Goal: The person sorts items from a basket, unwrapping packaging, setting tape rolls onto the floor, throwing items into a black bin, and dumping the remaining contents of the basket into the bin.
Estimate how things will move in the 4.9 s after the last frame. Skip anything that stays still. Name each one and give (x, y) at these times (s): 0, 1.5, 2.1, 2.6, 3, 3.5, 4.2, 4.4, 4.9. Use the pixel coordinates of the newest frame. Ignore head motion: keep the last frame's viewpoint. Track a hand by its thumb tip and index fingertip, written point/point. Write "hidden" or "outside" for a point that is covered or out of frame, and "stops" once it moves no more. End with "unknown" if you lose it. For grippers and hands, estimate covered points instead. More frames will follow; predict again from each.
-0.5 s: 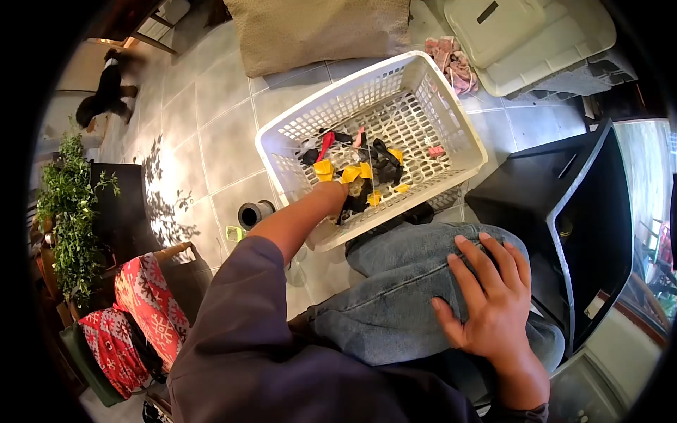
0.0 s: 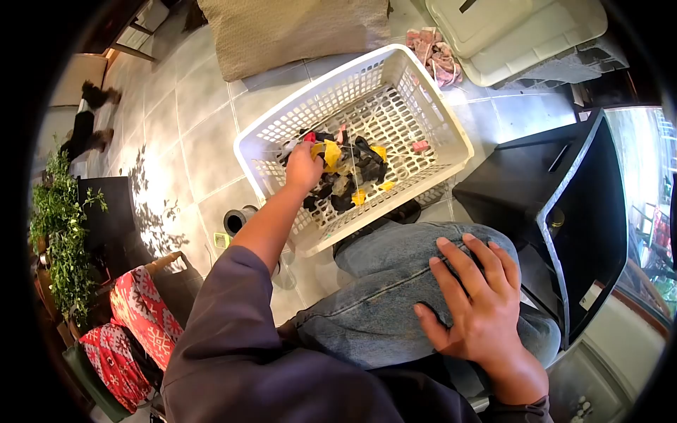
white plastic basket: (354, 148) (650, 184) hidden hidden hidden (657, 310) (649, 295) (621, 301) (631, 308)
black plastic bin: (550, 217) (550, 217) (550, 217) (577, 282) outside stops
bunch of yellow, black and red scraps: (344, 169) (468, 168) (631, 359) (624, 389) hidden (614, 360) hidden hidden hidden
thin metal rod: (333, 114) (463, 82) hidden hidden hidden (626, 316) hidden hidden hidden
right hand: (428, 306)/(444, 266) (525, 305)/(538, 284) (621, 280)/(616, 271) (546, 318)/(542, 313) (637, 342)/(638, 304) (618, 357)/(631, 337) (620, 356)/(632, 337) (617, 348)/(629, 331) (614, 370)/(628, 342)

